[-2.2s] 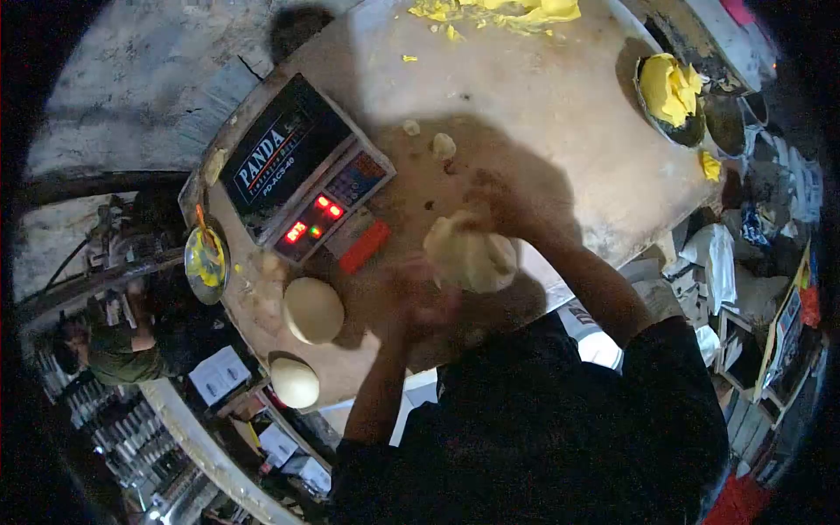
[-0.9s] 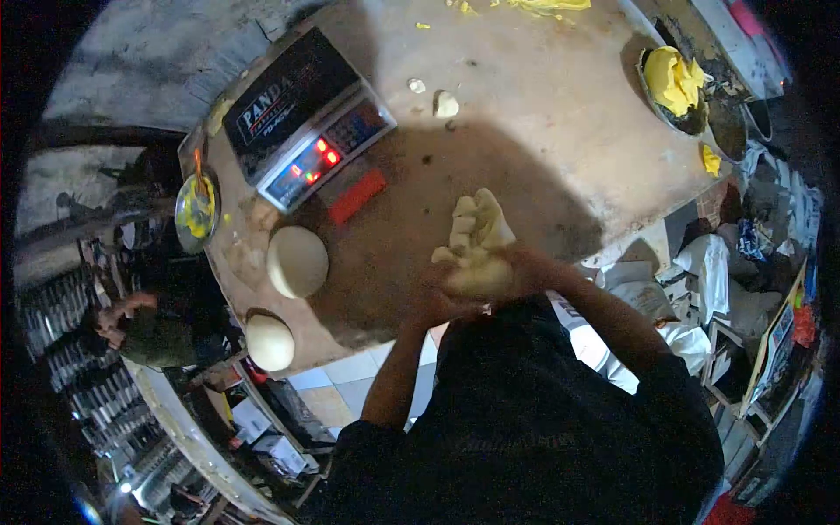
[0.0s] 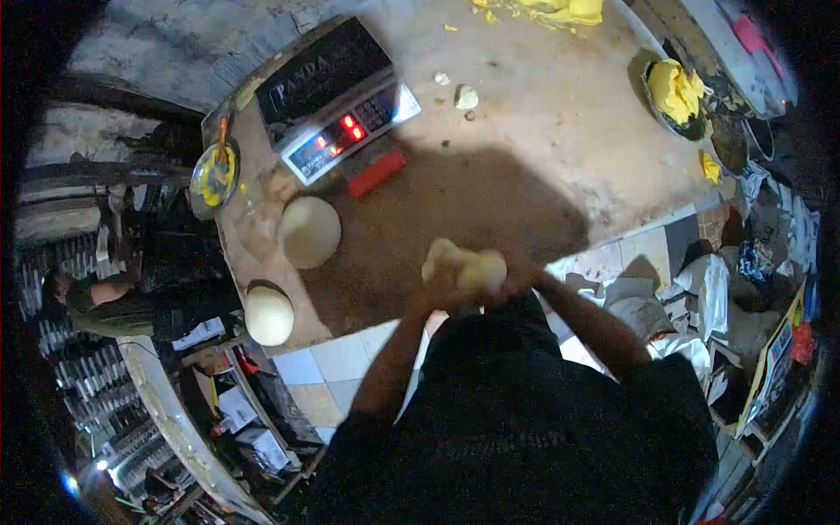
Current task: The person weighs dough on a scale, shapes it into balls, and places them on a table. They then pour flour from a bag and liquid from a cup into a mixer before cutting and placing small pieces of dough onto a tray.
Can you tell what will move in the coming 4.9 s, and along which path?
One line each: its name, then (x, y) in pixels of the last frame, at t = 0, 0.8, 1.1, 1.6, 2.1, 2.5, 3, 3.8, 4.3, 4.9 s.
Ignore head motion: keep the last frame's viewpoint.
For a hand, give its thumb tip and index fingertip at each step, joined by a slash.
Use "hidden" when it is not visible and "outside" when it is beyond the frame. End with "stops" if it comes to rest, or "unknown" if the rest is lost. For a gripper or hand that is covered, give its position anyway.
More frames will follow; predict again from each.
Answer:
large dough ball: (465, 269) (481, 181) (501, 181) (501, 230) (498, 189) (506, 199) (500, 189) (511, 231) (499, 181) (486, 169)
left hand: (495, 274)/(469, 258) (464, 152)/(443, 133) (525, 173)/(502, 147) (517, 255)/(508, 227) (491, 168)/(465, 152) (516, 204)/(488, 165) (528, 171)/(504, 161) (529, 263)/(517, 239) (513, 170)/(491, 149) (503, 163)/(483, 134)
right hand: (487, 294)/(478, 261) (516, 139)/(523, 131) (498, 179)/(495, 166) (502, 257)/(493, 222) (497, 145)/(508, 132) (489, 151)/(481, 143) (498, 173)/(512, 152) (530, 279)/(518, 253) (475, 155)/(477, 154) (492, 142)/(493, 143)

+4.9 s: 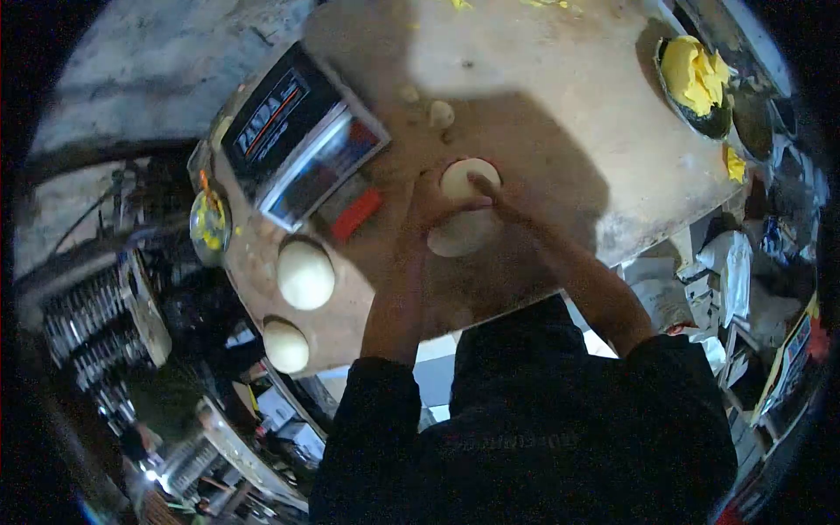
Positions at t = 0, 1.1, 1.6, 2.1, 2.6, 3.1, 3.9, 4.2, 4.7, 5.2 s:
large dough ball: (467, 206) (449, 273) (373, 312) (371, 303) stops
small dough chunk: (441, 114) (441, 114) (441, 114) (372, 261) (327, 381) (300, 430) (235, 463) (239, 466) (239, 466) hidden
tiny dough scrap: (409, 94) (409, 94) (409, 94) (345, 288) (316, 428) (309, 494) hidden hidden (236, 518) hidden
left hand: (482, 206)/(460, 166) (434, 304)/(407, 280) (373, 329)/(356, 325) (359, 365)/(340, 367) (339, 432)/(339, 424) (309, 497)/(309, 493) (301, 500)/(300, 499) (254, 491)/(252, 491) (287, 495)/(289, 499) (344, 450)/(355, 448)
right hand: (469, 178)/(475, 170) (467, 255)/(469, 234) (375, 299)/(373, 277) (420, 101)/(420, 79) (325, 390)/(320, 381) (288, 436)/(294, 434) (241, 470)/(234, 469) (241, 489)/(237, 488) (203, 509)/(196, 509) outside

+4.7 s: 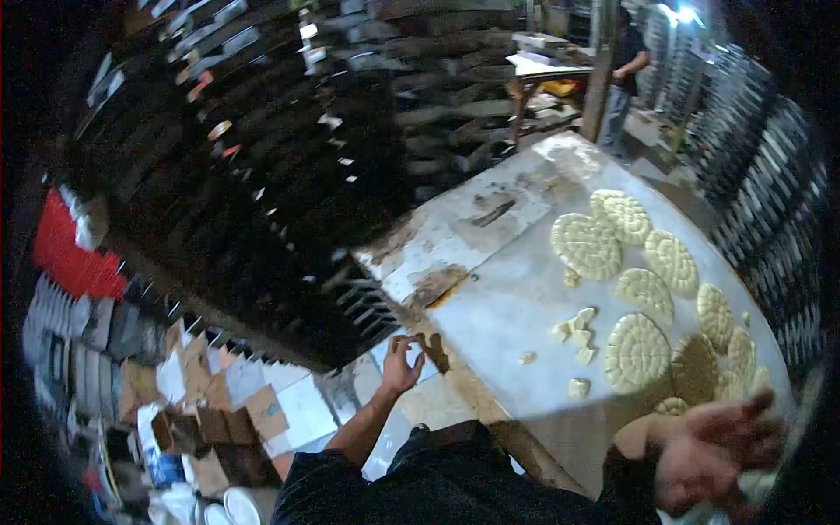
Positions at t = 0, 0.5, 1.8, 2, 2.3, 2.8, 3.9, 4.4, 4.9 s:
left hand: (422, 356)/(418, 342) (330, 520)/(319, 521) outside outside outside outside outside outside/(142, 521) (136, 518)/(141, 521)

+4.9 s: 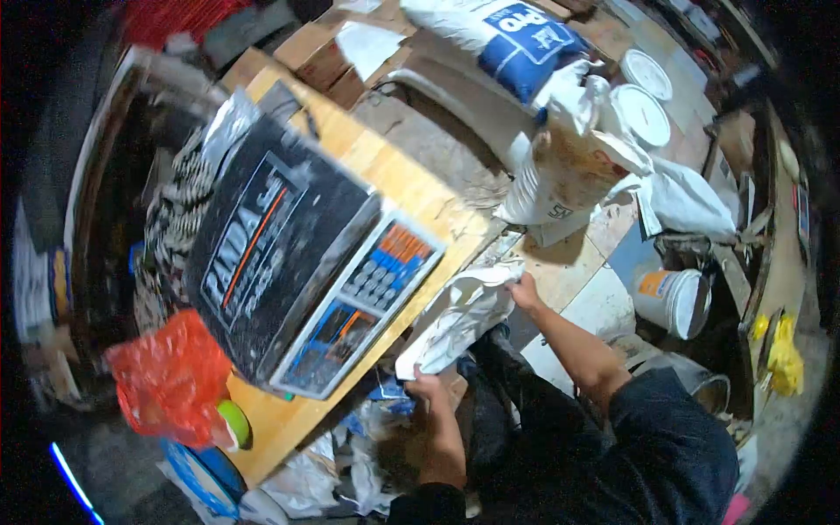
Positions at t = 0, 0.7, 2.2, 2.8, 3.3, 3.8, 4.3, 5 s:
white Falcon flour sack: (459, 318) (491, 381) outside outside (552, 518) (533, 510) stops
left hand: (410, 360)/(416, 366) (419, 420)/(418, 405) outside (576, 511)/(561, 490) outside/(564, 524) outside outside outside
right hand: (503, 284)/(509, 279) (585, 430)/(574, 433) outside outside outside outside outside outside

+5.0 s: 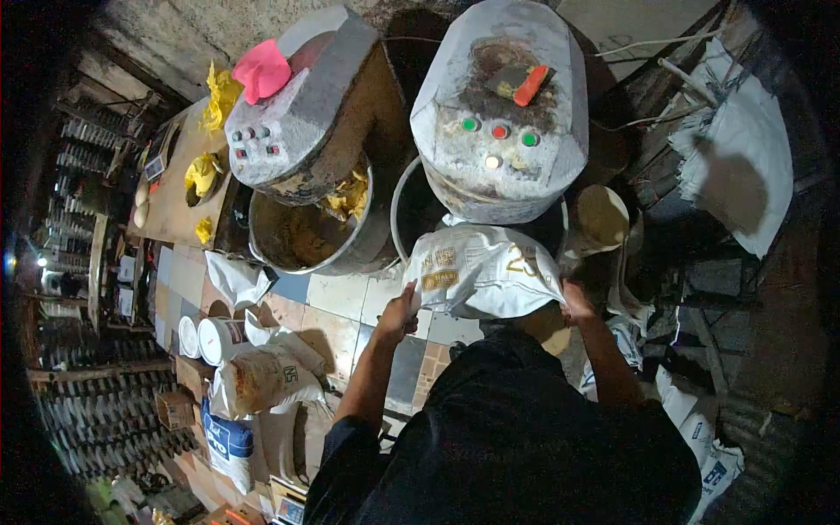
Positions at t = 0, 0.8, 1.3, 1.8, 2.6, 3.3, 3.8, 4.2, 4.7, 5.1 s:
white Falcon flour sack: (486, 269) (488, 244) (484, 234) (494, 217) (500, 178) (437, 185) (429, 291) (595, 492) (581, 415) (545, 372)
left hand: (410, 284)/(416, 307) (386, 259)/(402, 266) (360, 267)/(373, 293) (377, 219)/(353, 210) (277, 154)/(303, 162) (164, 164)/(158, 163) (144, 280)/(136, 269) outside (468, 509)/(450, 489) (462, 434)/(475, 425)
right hand: (556, 280)/(552, 292) (582, 218)/(571, 230) (605, 238)/(610, 262) (611, 187)/(607, 181) (671, 113)/(654, 131) (701, 57)/(707, 45) (792, 157)/(792, 147) (812, 299)/(818, 287) (676, 397)/(663, 384) (605, 310)/(582, 312)

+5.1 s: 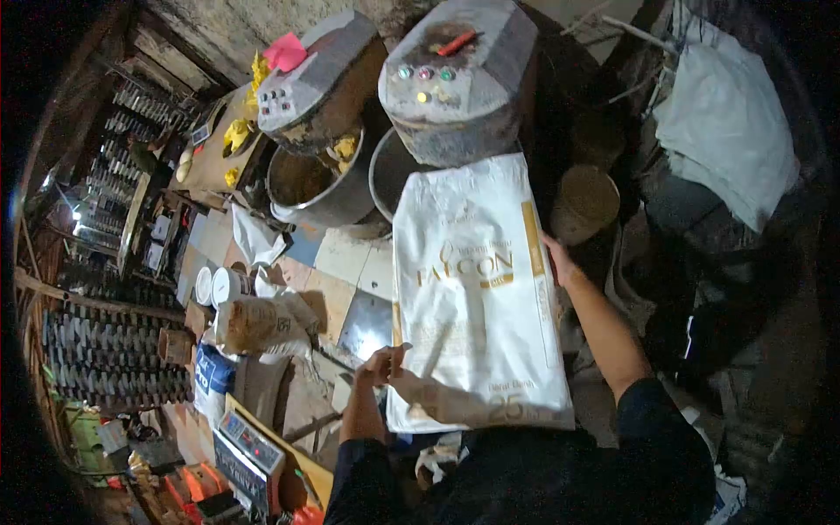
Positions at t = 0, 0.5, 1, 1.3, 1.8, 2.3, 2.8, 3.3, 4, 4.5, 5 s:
white Falcon flour sack: (475, 295) (436, 241) (447, 229) (448, 216) (464, 210) (466, 199) (472, 208) (473, 205) (782, 294) hidden (766, 92)
left hand: (384, 349)/(404, 350) (348, 222)/(361, 227) (363, 202)/(375, 215) (361, 215)/(373, 221) (379, 217)/(390, 229) (390, 201)/(396, 199) (405, 209)/(397, 213) (373, 196)/(383, 198) (478, 125)/(478, 125) (736, 149)/(729, 109) (715, 102)/(707, 101)
right hand: (540, 232)/(523, 241) (525, 175)/(522, 178) (520, 175)/(521, 178) (526, 171)/(526, 177) (536, 172)/(539, 180) (525, 155)/(528, 164) (523, 164)/(526, 167) (553, 182)/(552, 189) unknown

